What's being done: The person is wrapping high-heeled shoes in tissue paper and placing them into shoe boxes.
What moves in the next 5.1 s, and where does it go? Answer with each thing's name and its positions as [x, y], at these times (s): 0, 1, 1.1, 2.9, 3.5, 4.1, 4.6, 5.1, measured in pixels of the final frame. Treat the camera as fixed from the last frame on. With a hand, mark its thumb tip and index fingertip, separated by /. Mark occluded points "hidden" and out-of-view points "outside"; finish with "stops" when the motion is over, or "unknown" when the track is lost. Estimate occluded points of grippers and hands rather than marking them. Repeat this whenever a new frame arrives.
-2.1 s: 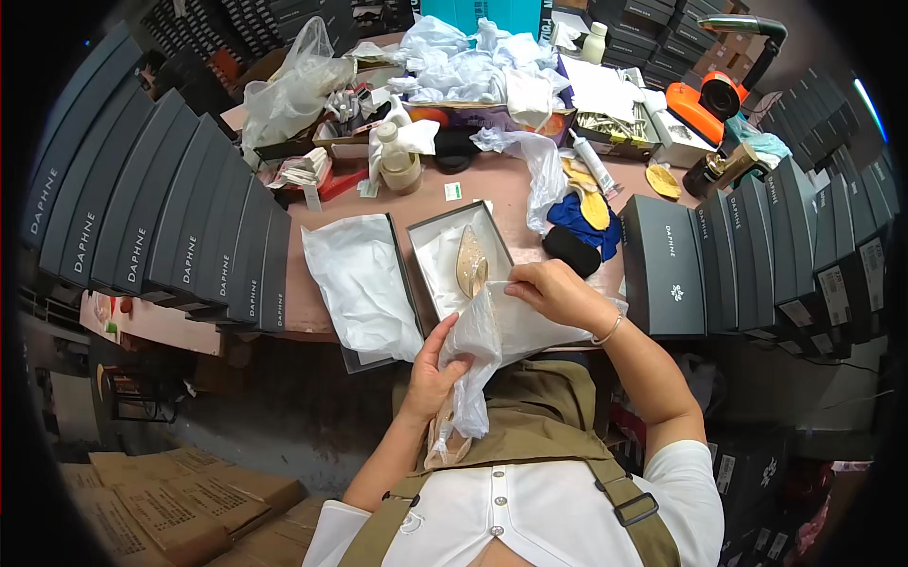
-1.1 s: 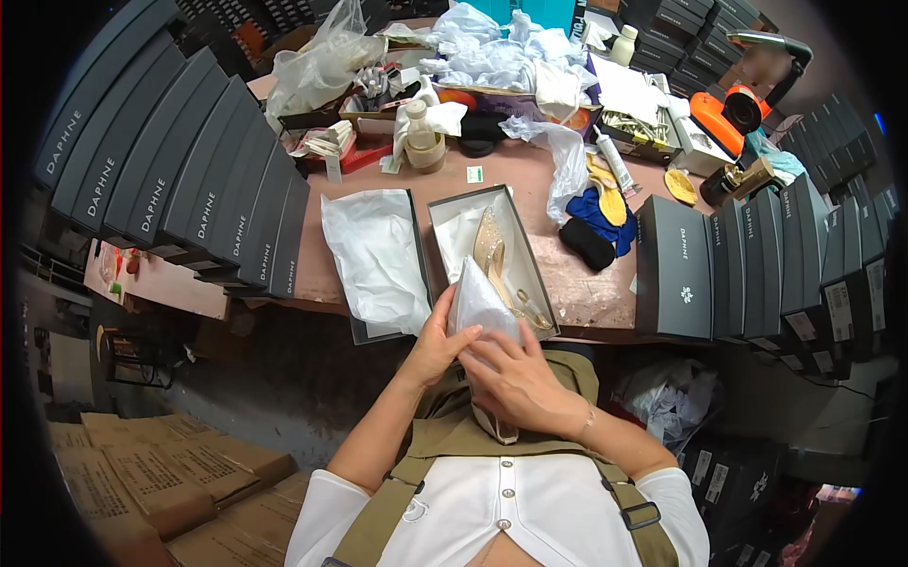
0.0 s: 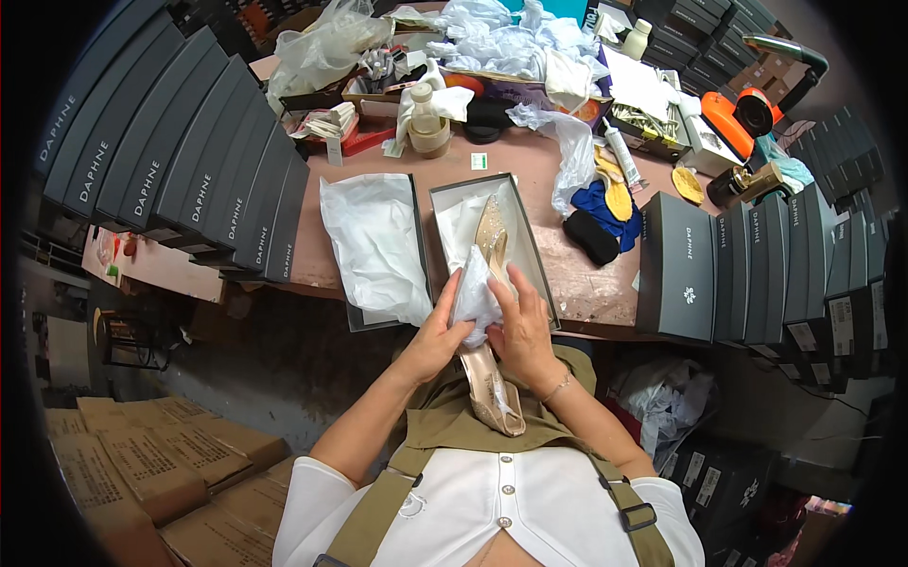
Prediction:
beige glitter high-heeled shoe: [481, 354] [496, 341] [498, 342] [387, 238] stops
white tissue paper sheet: [475, 295] [497, 287] [498, 290] [390, 200] stops
white tissue paper sheet: [570, 146] [570, 146] [570, 146] [507, 270] [488, 311] [496, 312] [498, 313] [487, 307]
left hand: [472, 325]/[461, 272] [489, 322]/[479, 273] [491, 324]/[481, 272] [452, 266]/[446, 265] [385, 319]/[386, 290] [387, 309]/[389, 299] [366, 286]/[374, 278] [372, 299]/[375, 278]
right hand: [493, 322]/[493, 286] [517, 321]/[520, 281] [521, 319]/[521, 279] [564, 304]/[566, 250] [591, 286]/[597, 279] [595, 287]/[598, 276] [611, 297]/[614, 286] [633, 296]/[633, 299]

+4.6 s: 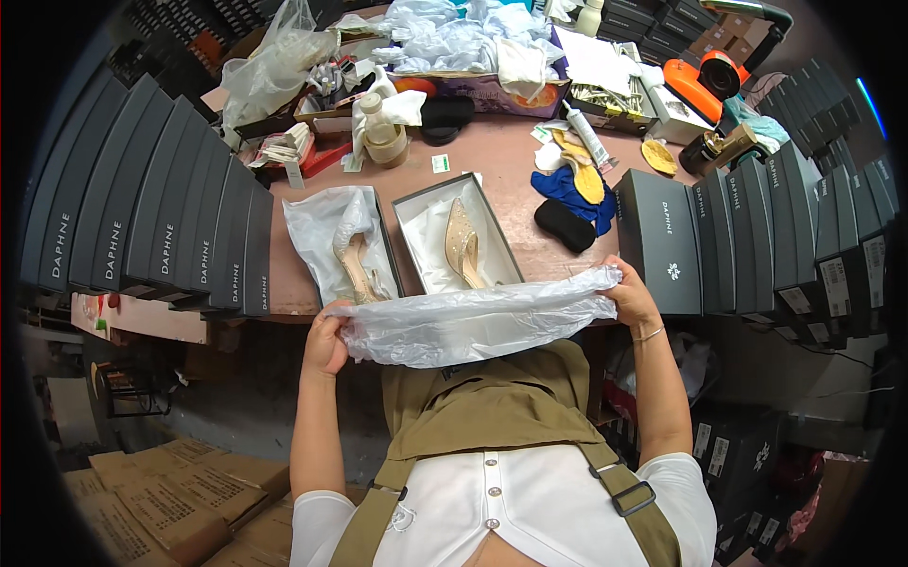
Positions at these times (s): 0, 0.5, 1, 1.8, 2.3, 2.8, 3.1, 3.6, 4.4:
beige glitter high-heeled shoe: [463, 252] [463, 252] [463, 252] [463, 252] [469, 263] [464, 423] [495, 433] [497, 412] [495, 411]
white tissue paper sheet: [478, 320] [467, 315] [433, 324] [506, 291] [565, 242] [425, 309] [449, 334] [444, 368] [431, 376]
left hand: [345, 310]/[351, 301] [352, 322]/[352, 300] [323, 314]/[330, 279] [373, 275]/[373, 250] [458, 260]/[457, 251] [427, 355]/[471, 346] [480, 367]/[484, 341] [488, 376]/[492, 351] [489, 402]/[494, 375]
right hand: [593, 285]/[594, 274] [616, 280]/[616, 283] [539, 325]/[534, 313] [550, 286]/[555, 281] [602, 245]/[598, 230] [485, 315]/[471, 301] [517, 367]/[508, 350] [545, 368]/[542, 358] [553, 355]/[550, 350]

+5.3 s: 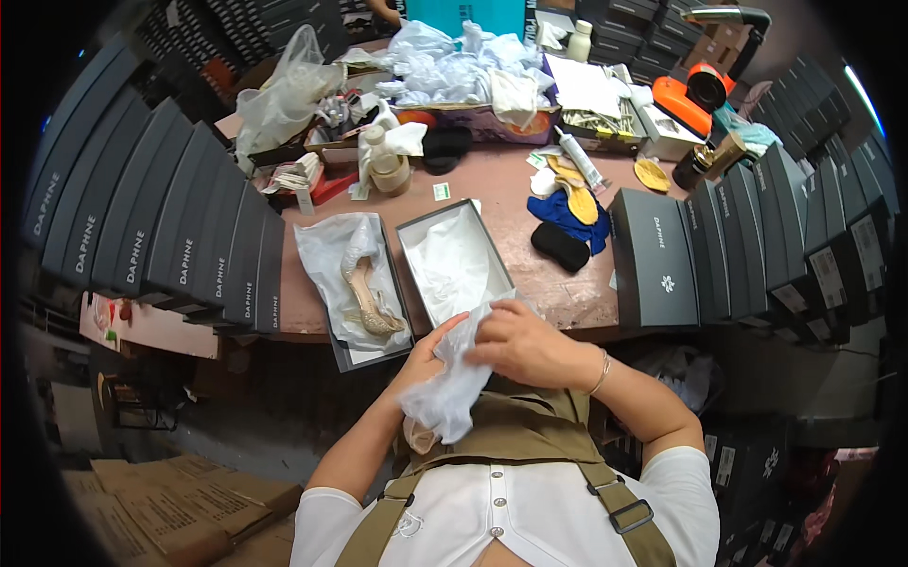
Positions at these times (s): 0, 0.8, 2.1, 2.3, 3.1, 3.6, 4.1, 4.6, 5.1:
beige glitter high-heeled shoe: [428, 422] [463, 402] [526, 421] [517, 416] [522, 416] [519, 413] [519, 421] stops
white tissue paper sheet: [457, 376] [474, 365] [545, 351] [668, 377] hidden hidden hidden hidden hidden
white tissue paper sheet: hidden hidden hidden hidden hidden hidden [677, 370] [562, 343] [541, 328]
white tissue paper sheet: hidden hidden hidden hidden hidden hidden [706, 368] [579, 358] [635, 355]
left hand: [466, 361]/[471, 319] [457, 363]/[468, 342] [529, 380]/[527, 348] [518, 375]/[525, 374] [527, 377]/[525, 383] [524, 376]/[526, 379] [547, 378]/[554, 374] [554, 370]/[552, 355] [495, 330]/[503, 331]
right hand: [494, 369]/[470, 357] [527, 363]/[513, 331] [552, 382]/[550, 346] [669, 390]/[679, 382] [632, 395]/[630, 394] [662, 372]/[670, 365] [710, 373]/[704, 375] [585, 324]/[591, 331] [693, 349]/[677, 336]

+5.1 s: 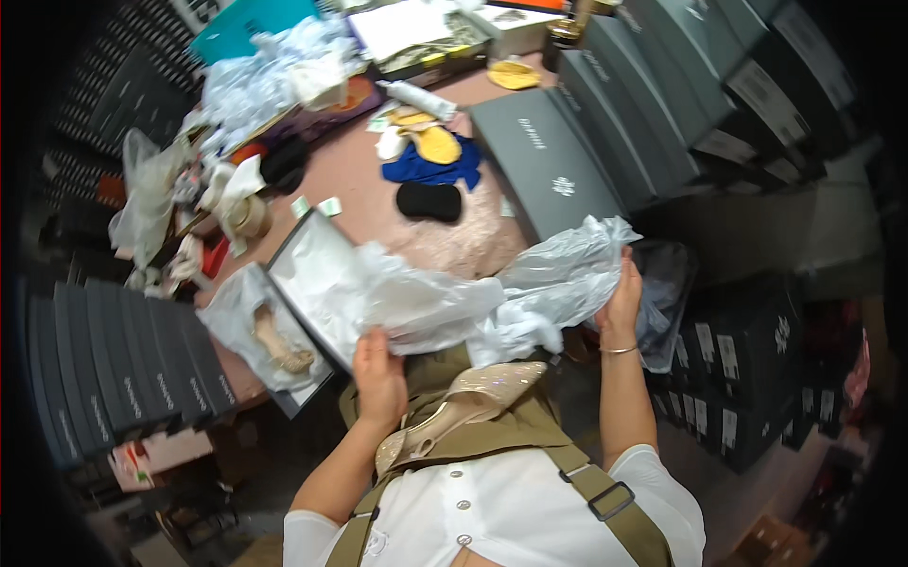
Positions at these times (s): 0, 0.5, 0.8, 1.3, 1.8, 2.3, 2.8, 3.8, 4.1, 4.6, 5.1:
beige glitter high-heeled shoe: [457, 411] [457, 411] [457, 411] [457, 411] [457, 411] [457, 411] [457, 411] [409, 407] [345, 385] [268, 368] [268, 368]
white tissue paper sheet: [426, 305] [452, 328] [448, 311] [449, 317] [452, 315] [430, 309] [349, 336] [337, 312] [313, 195] [337, 309] [401, 409]
white tissue paper sheet: [560, 281] [655, 300] [665, 257] [635, 282] [617, 284] hidden hidden hidden hidden hidden hidden
left hand: [376, 330]/[388, 327] [336, 341]/[349, 325] [322, 362]/[332, 342] [354, 342]/[368, 331] [384, 354]/[393, 347] [400, 353]/[391, 331] [362, 350]/[367, 342] [386, 371]/[381, 335] [360, 351]/[352, 311] [289, 303]/[266, 247] [315, 382]/[309, 369]
right hand: [628, 248]/[604, 239] [745, 276]/[742, 280] [754, 237]/[753, 243] [627, 302]/[628, 294] [597, 297]/[598, 294] [515, 315]/[502, 253] [389, 302]/[371, 286] [354, 271]/[359, 258] [352, 176]/[353, 166] [361, 313]/[356, 318] [406, 384]/[385, 378]

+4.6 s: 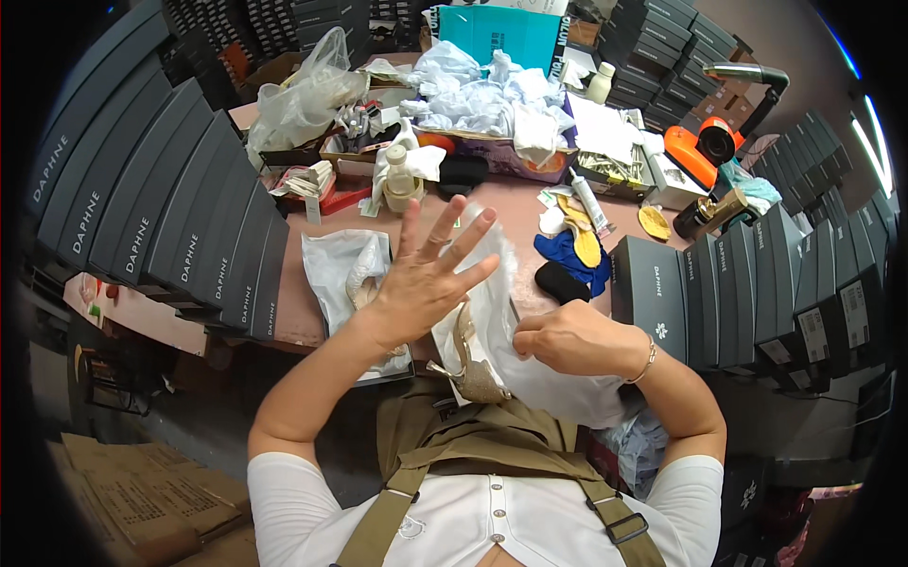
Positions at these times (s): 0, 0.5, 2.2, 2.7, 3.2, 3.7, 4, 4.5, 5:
beige glitter high-heeled shoe: [474, 357] [474, 357] [474, 357] [474, 357] [474, 357] [474, 357] [474, 357] [476, 348] [456, 321]
white tissue paper sheet: [518, 333] [518, 434] [458, 341] [456, 350] [456, 351] [442, 338] [452, 338] [565, 285] [575, 260]
left hand: [454, 299]/[505, 252] [431, 376]/[439, 363] [352, 334]/[358, 325] [349, 347]/[349, 347] [343, 339]/[345, 341] [330, 333]/[343, 302] [330, 332]/[348, 298] [468, 345]/[456, 302] [442, 300]/[441, 262]
right hand: [540, 347]/[529, 349] [541, 416]/[526, 404] [570, 304]/[560, 301] [569, 314]/[576, 323] [579, 330]/[583, 332] [509, 330]/[505, 316] [577, 323]/[577, 292] [591, 302]/[593, 301] [589, 269]/[590, 265]

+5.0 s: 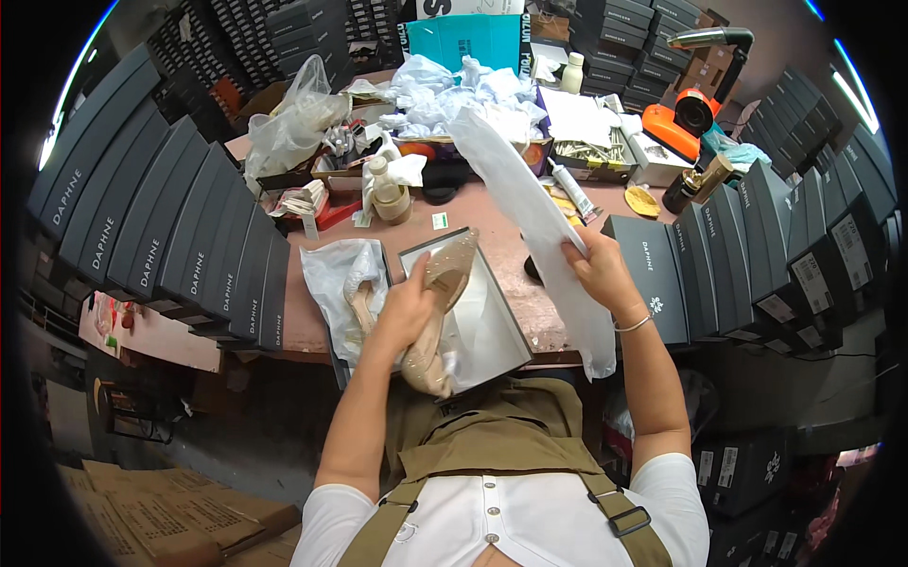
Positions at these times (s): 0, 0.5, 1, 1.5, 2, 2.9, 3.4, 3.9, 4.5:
beige glitter high-heeled shoe: [437, 312] [460, 453] [478, 443] [475, 434] [472, 434] [461, 417] [457, 416] [436, 436] [425, 440]
white tissue paper sheet: [546, 241] [439, 347] [441, 346] [445, 348] [446, 382] [443, 380] [430, 394] [484, 369] [476, 377]
left hand: [427, 296]/[423, 261] [445, 398]/[469, 384] [471, 393]/[477, 371] [461, 396]/[479, 379] [474, 421]/[474, 396] [460, 404]/[464, 378] [448, 407]/[457, 385] [460, 373]/[457, 334] [464, 374]/[462, 342]
right hand: [561, 247]/[563, 244] [486, 393]/[479, 379] [506, 399]/[495, 381] [520, 394]/[508, 378] [529, 382]/[519, 368] [523, 361]/[511, 355] [524, 360]/[510, 346] [492, 392]/[474, 381] [507, 398]/[503, 360]

